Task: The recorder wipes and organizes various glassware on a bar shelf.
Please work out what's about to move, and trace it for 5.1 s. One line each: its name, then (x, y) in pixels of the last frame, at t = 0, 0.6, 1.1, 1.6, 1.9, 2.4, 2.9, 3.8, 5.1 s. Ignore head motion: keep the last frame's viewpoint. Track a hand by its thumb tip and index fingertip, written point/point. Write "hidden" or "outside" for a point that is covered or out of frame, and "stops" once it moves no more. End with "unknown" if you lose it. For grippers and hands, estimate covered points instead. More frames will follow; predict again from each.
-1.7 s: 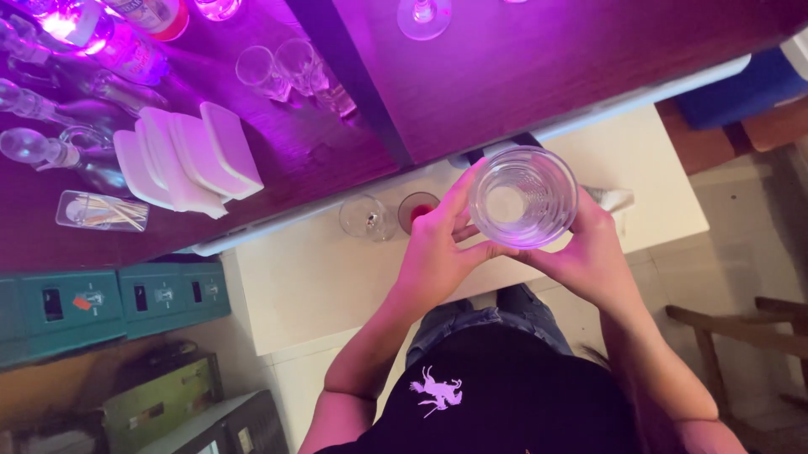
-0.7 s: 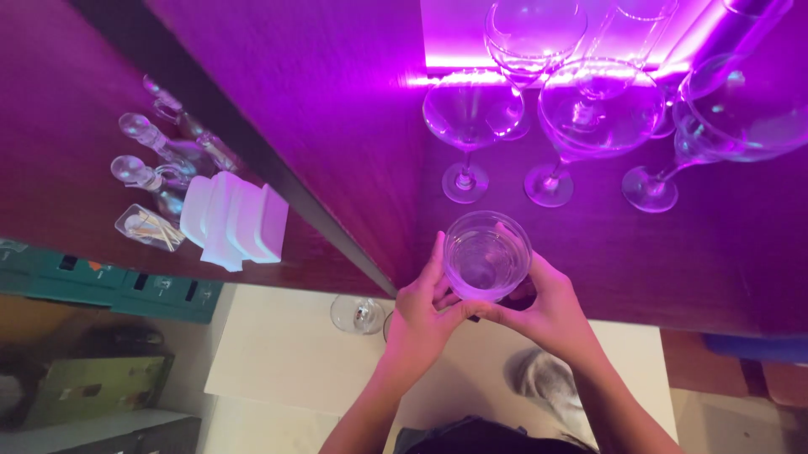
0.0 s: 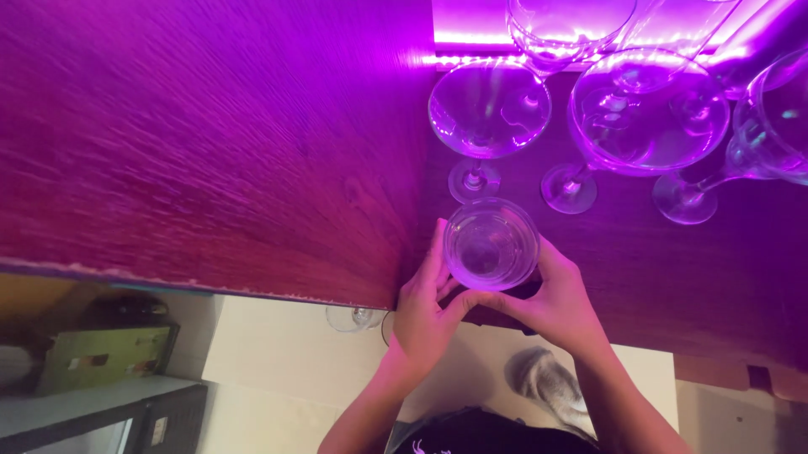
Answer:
tall ribbed clear glass: (489, 247) (450, 204) stops
clear stemmed goblet: (353, 315) (353, 315) (353, 315) (353, 315) (353, 315) (353, 315) (350, 352) (377, 365) (561, 402)
left hand: (486, 292)/(437, 220) (503, 323)/(444, 250) (471, 399)/(452, 342) (371, 392)/(354, 355) (374, 384)/(355, 348) (385, 369)/(360, 327) (389, 364)/(371, 320) (391, 375)/(384, 326) (524, 427)/(506, 314)
right hand: (476, 297)/(497, 229) (500, 305)/(533, 231) (524, 354)/(595, 296) (440, 404)/(462, 359) (402, 389)/(423, 343) (388, 374)/(418, 322) (390, 369)/(422, 318) (401, 384)/(422, 326) (535, 436)/(576, 323)

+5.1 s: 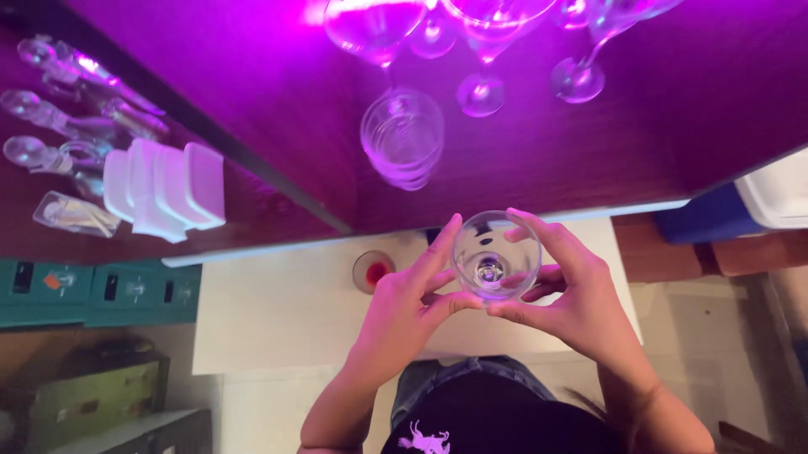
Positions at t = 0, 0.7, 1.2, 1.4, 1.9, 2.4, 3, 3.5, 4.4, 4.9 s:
clear stemmed goblet: (495, 259) (532, 127) (513, 106) (506, 104) (496, 103) (398, 121) stops
left hand: (480, 302)/(452, 213) (510, 173)/(477, 83) (497, 146)/(460, 67) (489, 143)/(454, 68) (478, 140)/(444, 68) (480, 162)/(439, 88) (477, 214)/(449, 141) (459, 283)/(448, 234) (360, 321)/(342, 281) (384, 302)/(355, 255)
right hand: (491, 310)/(512, 207) (525, 186)/(557, 75) (510, 158)/(537, 51) (504, 156)/(528, 53) (494, 151)/(523, 49) (502, 163)/(550, 53) (528, 201)/(590, 106) (467, 293)/(480, 224) (373, 312)/(391, 265) (375, 306)/(401, 252)

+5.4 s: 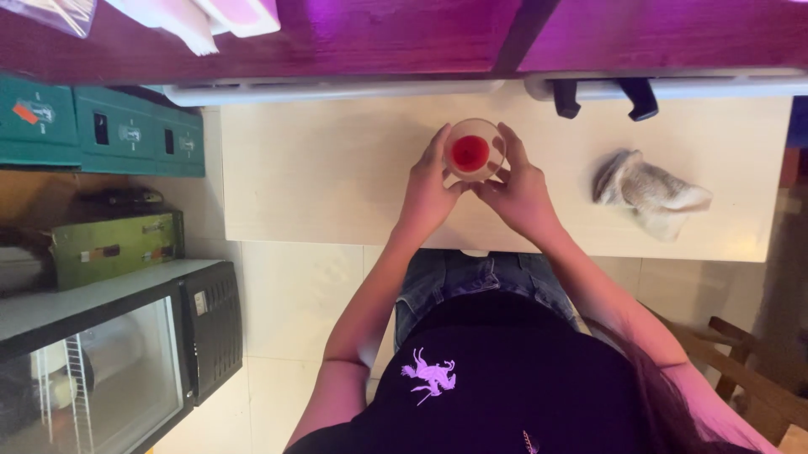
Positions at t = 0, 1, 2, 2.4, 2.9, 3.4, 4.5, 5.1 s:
glass with red bottom: (473, 150) (694, 185) outside outside outside outside hidden hidden
crumpled grey-white cloth: (650, 192) (650, 192) (650, 192) (650, 192) (650, 192) (650, 192) (535, 174) (520, 180)
left hand: (472, 183)/(448, 124) (654, 246)/(635, 109) outside outside outside (778, 108)/outside (528, 172)/(506, 152) (505, 181)/(489, 168)
right hand: (474, 185)/(506, 124) (665, 250)/(791, 111) outside outside outside outside (533, 194)/(554, 144) (519, 213)/(532, 157)

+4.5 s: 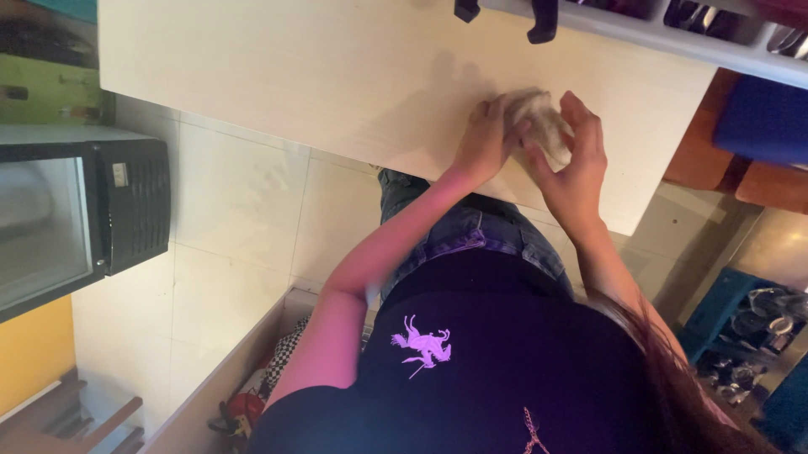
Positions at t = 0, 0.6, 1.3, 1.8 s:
crumpled grey-white cloth: (537, 126) (519, 129) (599, 276) (599, 276)
left hand: (526, 124)/(512, 94) (500, 127)/(488, 108) (445, 130)/(422, 65) (409, 138)/(379, 61)
right hand: (529, 147)/(569, 97) (509, 162)/(545, 102) (453, 156)/(511, 76) (442, 133)/(568, 27)

